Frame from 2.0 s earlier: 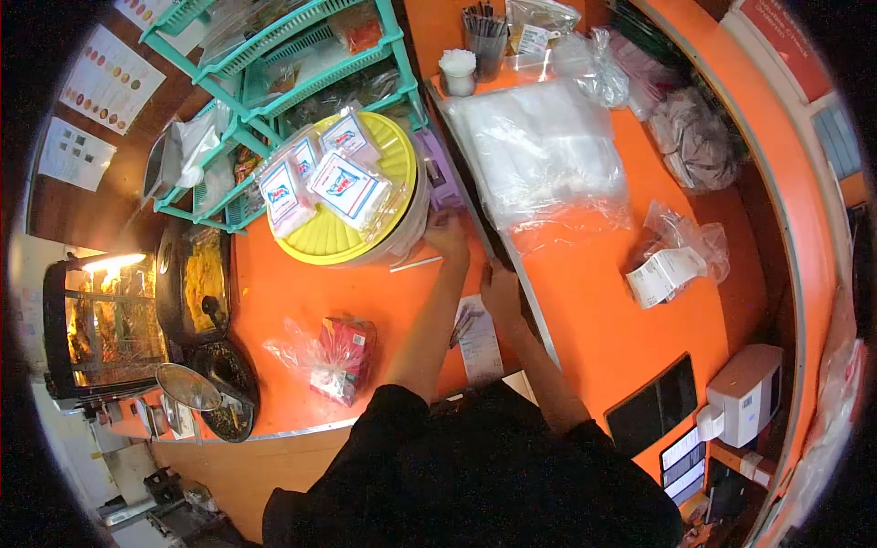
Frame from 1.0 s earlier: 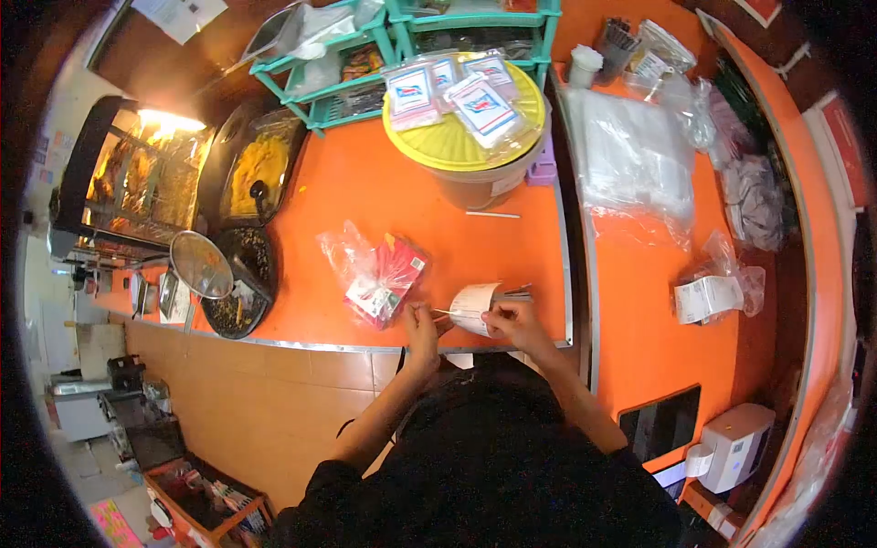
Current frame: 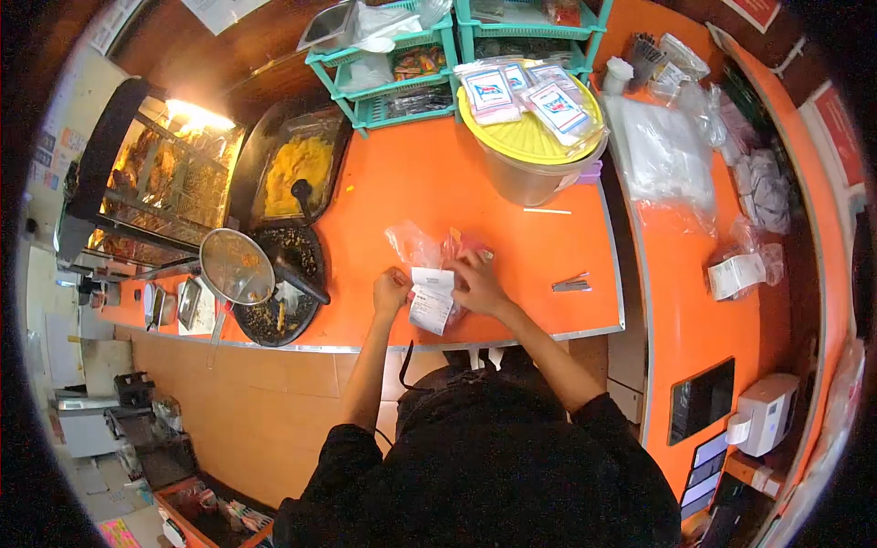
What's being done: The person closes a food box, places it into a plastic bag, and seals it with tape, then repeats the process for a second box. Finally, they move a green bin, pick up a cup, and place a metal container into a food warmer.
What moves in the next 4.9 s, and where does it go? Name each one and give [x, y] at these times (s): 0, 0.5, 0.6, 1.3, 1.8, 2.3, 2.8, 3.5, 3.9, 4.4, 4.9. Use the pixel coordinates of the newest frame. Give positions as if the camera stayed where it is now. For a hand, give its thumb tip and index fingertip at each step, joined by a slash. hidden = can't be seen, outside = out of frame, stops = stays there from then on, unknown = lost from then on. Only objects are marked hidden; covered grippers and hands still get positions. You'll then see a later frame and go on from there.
red food box in a clear plastic bag: [438, 269] [566, 297] [642, 308] [744, 326] hidden hidden hidden hidden hidden hidden hidden
white paper receipt: [432, 299] [555, 333] [622, 348] [720, 333] hidden hidden hidden hidden hidden hidden hidden
steel container lid: [189, 301] [189, 301] [189, 301] [189, 301] [189, 301] [189, 301] [189, 301] [189, 308] [159, 313] [155, 313] [161, 305]
left hand: [409, 280]/[404, 281] [438, 262]/[430, 267] [452, 259]/[446, 264] [463, 302]/[459, 300] [373, 362]/[372, 356] [302, 404]/[306, 403] [288, 416]/[292, 417] [284, 446]/[287, 445] [196, 391]/[200, 391] [147, 325]/[157, 318] [152, 323]/[160, 317]
right hand: [455, 283]/[455, 266] [591, 301]/[590, 282] [664, 323]/[661, 307] [676, 212]/[683, 205] [339, 373]/[339, 370] [273, 339]/[276, 339] [195, 339]/[198, 338] [186, 304]/[185, 303] [157, 309]/[154, 309] [151, 310]/[150, 308] [163, 307]/[169, 304]

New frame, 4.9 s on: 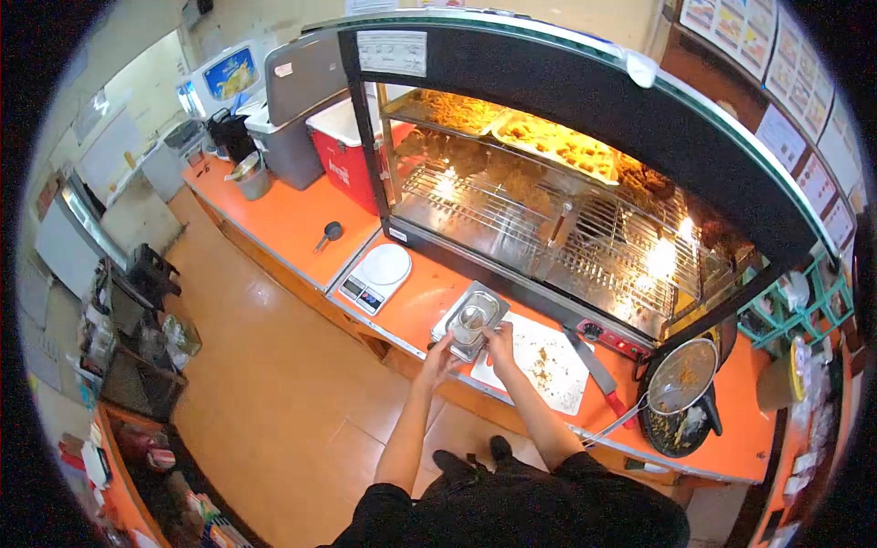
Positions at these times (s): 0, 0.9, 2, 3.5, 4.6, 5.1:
steel container lid: [474, 316] [630, 238] [632, 210] hidden hidden hidden
steel sauce container: [467, 327] [618, 257] [628, 225] hidden hidden hidden
food warmer sliding glass door: [480, 192] [480, 192] [488, 193] [639, 258] hidden hidden
left hand: [451, 332]/[460, 332] [629, 288]/[629, 269] [603, 258]/[586, 225] [690, 351]/[683, 324] outside outside
right hand: [484, 326]/[488, 326] [651, 245]/[646, 241] [653, 305]/[647, 312] [532, 394]/[537, 399] [283, 441]/[289, 441] [143, 444]/[146, 445]

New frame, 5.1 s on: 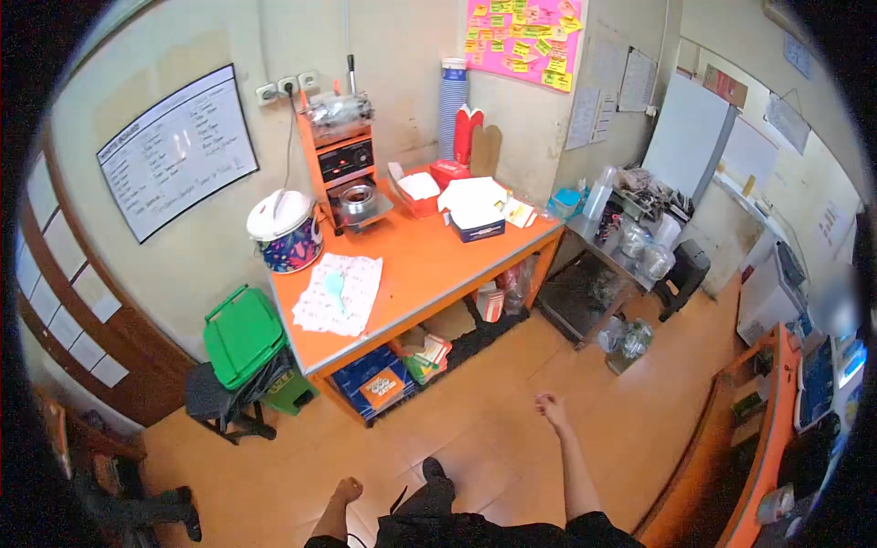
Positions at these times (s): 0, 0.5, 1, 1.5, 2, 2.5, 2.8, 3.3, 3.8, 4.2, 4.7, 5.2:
black cup with red print: [607, 227] [607, 227] [607, 227] [614, 224] [598, 216] [588, 216] [599, 204] [609, 172] [607, 159] [603, 157] [605, 150] [606, 144]
left hand: [360, 485]/[358, 486] [464, 273]/[456, 262] [460, 258]/[446, 250] [461, 254]/[445, 248] [461, 255]/[446, 249] [458, 260]/[444, 252] stops
right hand: [540, 396]/[537, 397] [563, 277]/[563, 278] [601, 208]/[619, 204] [600, 199]/[625, 201] [587, 190]/[612, 186] [577, 179]/[594, 174] [613, 149]/[594, 143] [620, 109]/[608, 119] [599, 104]/[606, 106] [592, 107]/[598, 106] stops

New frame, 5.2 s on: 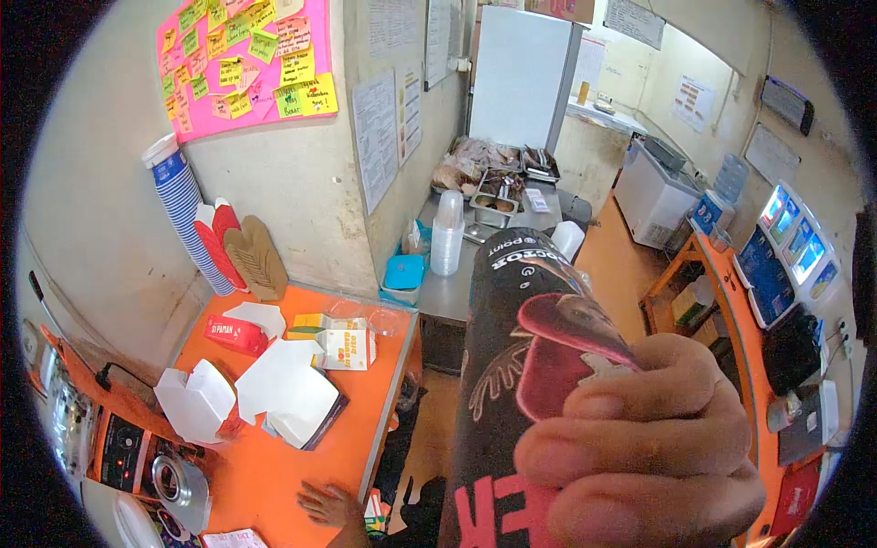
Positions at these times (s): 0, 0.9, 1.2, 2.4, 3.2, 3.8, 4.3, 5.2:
black cup with red print: [541, 397] [554, 363] [540, 373] [458, 270] stops
right hand: [547, 535]/[562, 504] [550, 526]/[604, 455] [671, 362]/[693, 325] [445, 269]/[474, 253] [480, 352]/[496, 316] [399, 267]/[397, 258] [400, 271]/[399, 262] [512, 458]/[508, 450]

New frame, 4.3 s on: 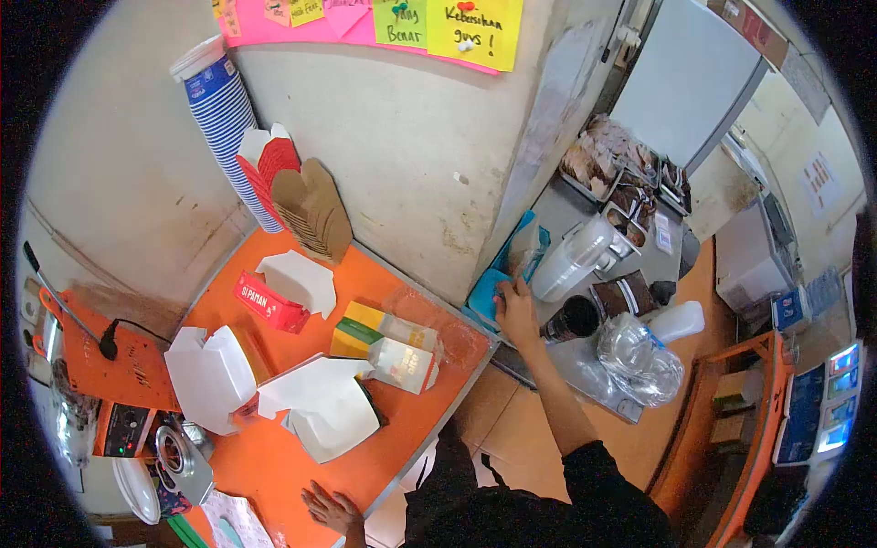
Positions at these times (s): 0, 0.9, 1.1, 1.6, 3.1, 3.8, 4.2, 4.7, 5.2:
green lidded trash bin: [185, 532] [185, 532] [185, 532] [185, 532] [185, 532] [185, 532] [190, 528] [190, 526] outside
left hand: [334, 493]/[311, 485] [338, 494]/[314, 487] [337, 493]/[313, 487] [337, 509]/[322, 496] outside outside outside outside outside
right hand: [500, 299]/[503, 286] [521, 515]/[521, 502] [530, 525]/[528, 516] [481, 540]/[482, 537] outside outside outside [211, 529]/[221, 515] outside

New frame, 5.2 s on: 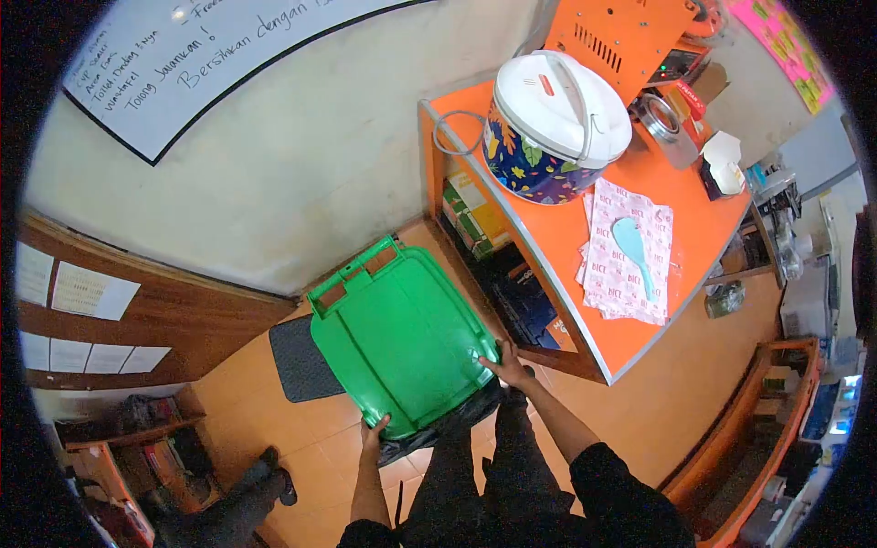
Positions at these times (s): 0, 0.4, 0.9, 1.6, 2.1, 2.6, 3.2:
green lidded trash bin: [401, 340] [413, 345] [423, 331] [475, 325] stops
left hand: [389, 417]/[373, 407] [407, 373]/[386, 351] [464, 291]/[452, 280] [454, 299]/[432, 281] [660, 336]/[659, 316] [650, 341]/[656, 325] [647, 336]/[651, 320]
right hand: [479, 360]/[499, 339] [526, 367]/[531, 353] [614, 335]/[620, 325] [621, 337]/[625, 327] [648, 351]/[653, 349] [598, 491]/[592, 499] [664, 429]/[658, 430]

